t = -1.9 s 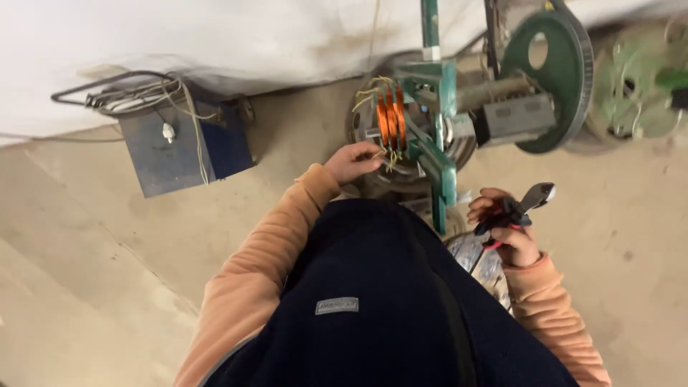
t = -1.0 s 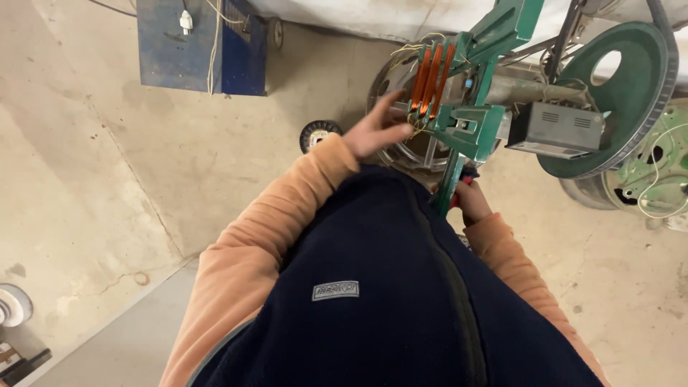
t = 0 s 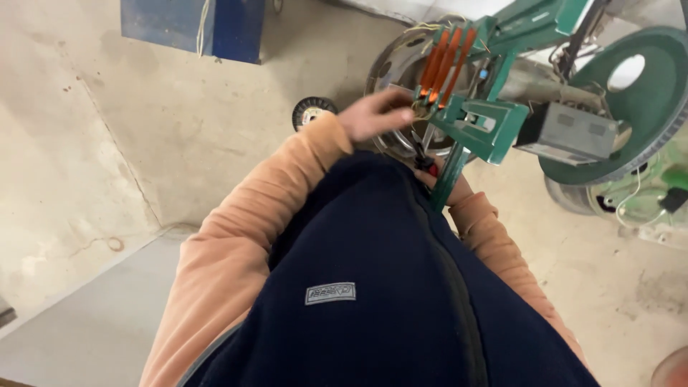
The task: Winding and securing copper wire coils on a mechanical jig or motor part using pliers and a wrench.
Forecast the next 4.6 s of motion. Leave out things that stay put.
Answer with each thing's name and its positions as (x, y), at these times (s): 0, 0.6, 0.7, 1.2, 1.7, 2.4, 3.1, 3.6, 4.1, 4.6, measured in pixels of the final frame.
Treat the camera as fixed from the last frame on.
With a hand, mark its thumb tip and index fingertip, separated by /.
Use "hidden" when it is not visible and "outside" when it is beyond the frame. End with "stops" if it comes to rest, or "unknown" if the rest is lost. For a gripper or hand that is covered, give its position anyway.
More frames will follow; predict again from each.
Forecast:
red and black cutting pliers: (426, 161) (426, 146) (425, 141) (425, 138) (422, 136) (420, 131) (420, 124) (421, 125) (420, 126) (412, 128)
bunch of yellow string ends: (421, 111) (413, 105) (413, 106) (413, 107) (408, 106) (410, 100) (408, 102) (405, 105) stops
left hand: (407, 115)/(413, 96) (414, 115)/(413, 135) (413, 117)/(414, 136) (413, 118)/(422, 131) (411, 117)/(419, 130) (406, 116)/(413, 133) (406, 117)/(411, 134) (403, 118)/(412, 133) (401, 119)/(411, 133) (391, 112)/(393, 137)
right hand: (416, 174)/(418, 154) (418, 162)/(414, 141) (414, 157)/(412, 133) (413, 152)/(414, 120) (407, 151)/(408, 120) (408, 150)/(403, 120) (408, 143)/(406, 125) (414, 145)/(401, 123) (410, 146)/(401, 126) (403, 146)/(399, 110)

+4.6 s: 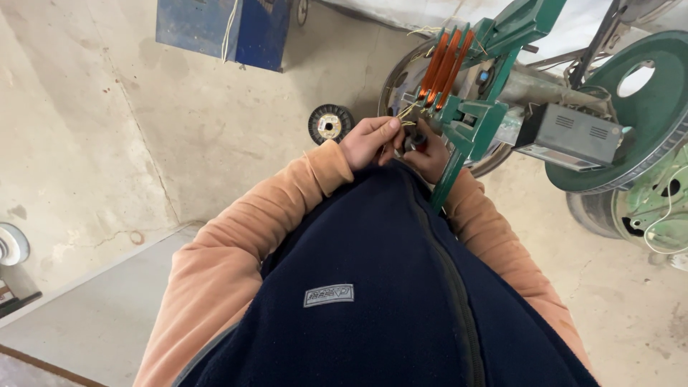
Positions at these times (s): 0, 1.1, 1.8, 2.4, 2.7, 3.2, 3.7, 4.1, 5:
red and black cutting pliers: (417, 139) (419, 155) (477, 247) (480, 251) (477, 255) (473, 264) (467, 274) stops
bunch of yellow string ends: (405, 114) (410, 143) (460, 230) (458, 234) (469, 239) (476, 219) hidden hidden hidden
left hand: (396, 120)/(396, 145) (402, 154)/(400, 167) (445, 233)/(444, 227) (446, 239)/(432, 244) (456, 239)/(435, 246) (464, 226)/(459, 238) (406, 208)/(418, 199) (415, 173)/(426, 150) (392, 131)/(404, 119)
right hand: (407, 156)/(406, 121) (415, 170)/(413, 140) (468, 254)/(485, 240) (471, 257)/(494, 240) (462, 250)/(477, 223) (494, 212)/(494, 213) (536, 126)/(536, 119) (540, 131)/(547, 122) (486, 190)/(463, 181)

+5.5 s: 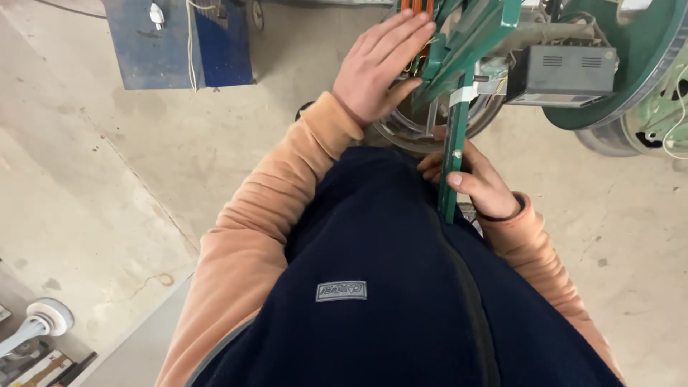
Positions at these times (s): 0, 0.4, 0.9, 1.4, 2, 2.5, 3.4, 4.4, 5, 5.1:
red and black cutting pliers: hidden hidden hidden hidden (484, 240) (526, 224) (417, 111) (421, 110) stops
bunch of yellow string ends: (414, 67) (414, 67) (398, 70) (401, 85) hidden hidden (405, 82) stops
green winding jig with copper coils: (460, 54) (467, 58) (457, 52) (464, 55) (501, 83) (521, 88) (491, 67) stops
left hand: (414, 87)/(428, 27) (387, 114)/(398, 101) (405, 82)/(388, 32) (398, 115)/(405, 108) (428, 99)/(410, 46) (417, 100)/(422, 109) (399, 96)/(410, 107) (398, 97)/(407, 105) (399, 100)/(407, 111) (398, 99)/(406, 111)
right hand: (452, 176)/(436, 130) (453, 176)/(440, 121) (441, 174)/(434, 119) (456, 178)/(447, 133) (471, 252)/(499, 226) (516, 231)/(523, 208) (410, 135)/(403, 106) (411, 131)/(399, 111) stops

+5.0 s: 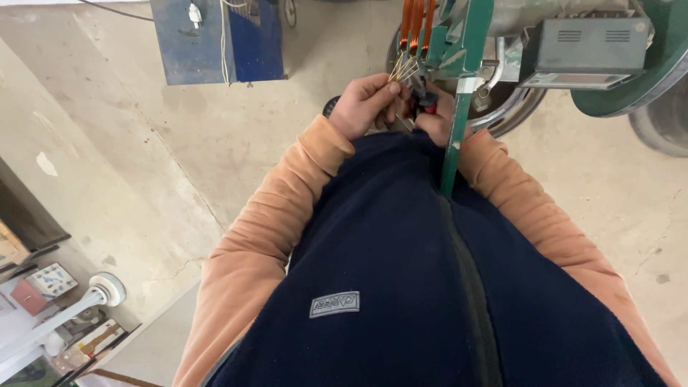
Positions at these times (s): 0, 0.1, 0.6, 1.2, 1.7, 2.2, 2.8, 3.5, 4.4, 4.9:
red and black cutting pliers: (423, 96) (422, 94) (417, 97) (415, 95) (413, 93) (414, 94) (410, 100) (408, 101) stops
bunch of yellow string ends: (402, 70) (402, 69) (397, 67) (396, 69) (396, 68) (392, 70) (387, 72) stops
left hand: (395, 84)/(405, 96) (395, 84)/(404, 97) (389, 82)/(403, 96) (389, 83)/(402, 97) (388, 83)/(402, 96) (384, 84)/(399, 97) (381, 83)/(395, 95) stops
right hand: (418, 119)/(401, 94) (417, 120)/(402, 95) (414, 119)/(400, 90) (414, 113)/(400, 88) (411, 117)/(399, 89) (415, 113)/(401, 96) (414, 118)/(401, 102) (406, 119)/(394, 94) (404, 118)/(393, 99) (403, 120)/(388, 99)

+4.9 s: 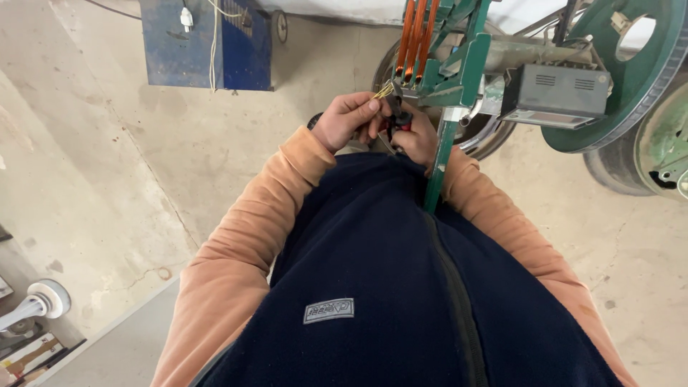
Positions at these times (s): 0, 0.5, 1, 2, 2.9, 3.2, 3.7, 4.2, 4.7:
red and black cutting pliers: (399, 114) (399, 114) (398, 114) (401, 110) (445, 242) (437, 261) stops
bunch of yellow string ends: (384, 91) (385, 92) (385, 93) (382, 92) (441, 146) (445, 175) (439, 179) (445, 174) hidden
left hand: (375, 102)/(386, 115) (374, 101)/(385, 115) (375, 101)/(385, 115) (373, 102)/(384, 113) (428, 156)/(425, 164) (437, 175)/(428, 183) (429, 184)/(419, 191) (443, 170)/(440, 171) (434, 165)/(430, 167)
right hand: (394, 135)/(381, 114) (393, 136)/(380, 112) (392, 137)/(381, 115) (400, 135)/(386, 112) (442, 255)/(461, 241) (449, 214)/(473, 200) (444, 187)/(451, 185) (459, 172)/(441, 187) (433, 173)/(445, 163)

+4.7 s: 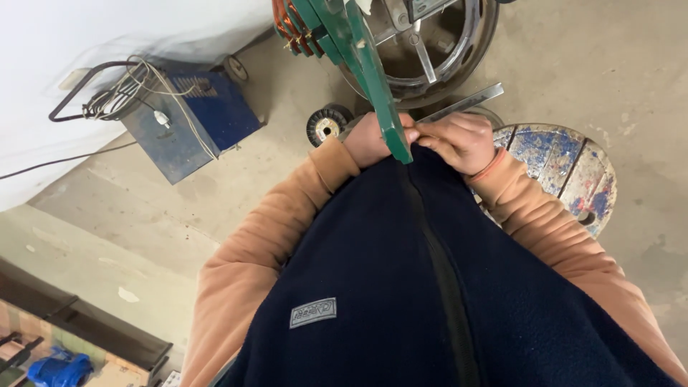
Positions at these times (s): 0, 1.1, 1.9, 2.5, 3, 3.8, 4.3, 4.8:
thin copper wire end: hidden hidden (354, 101) (353, 136) (354, 168) (298, 174) (275, 138) (267, 115)
left hand: (415, 135)/(415, 138) (367, 137)/(367, 131) (340, 134)/(336, 128) (321, 132)/(320, 116) (324, 144)/(327, 127) (282, 163)/(288, 160) (265, 139)/(263, 136) (265, 121)/(267, 114)
right hand: (418, 143)/(422, 128) outside (357, 86)/(358, 97) (377, 145)/(376, 149) (378, 194)/(378, 193) (320, 191)/(321, 184) (281, 146)/(277, 138) (268, 131)/(263, 120)

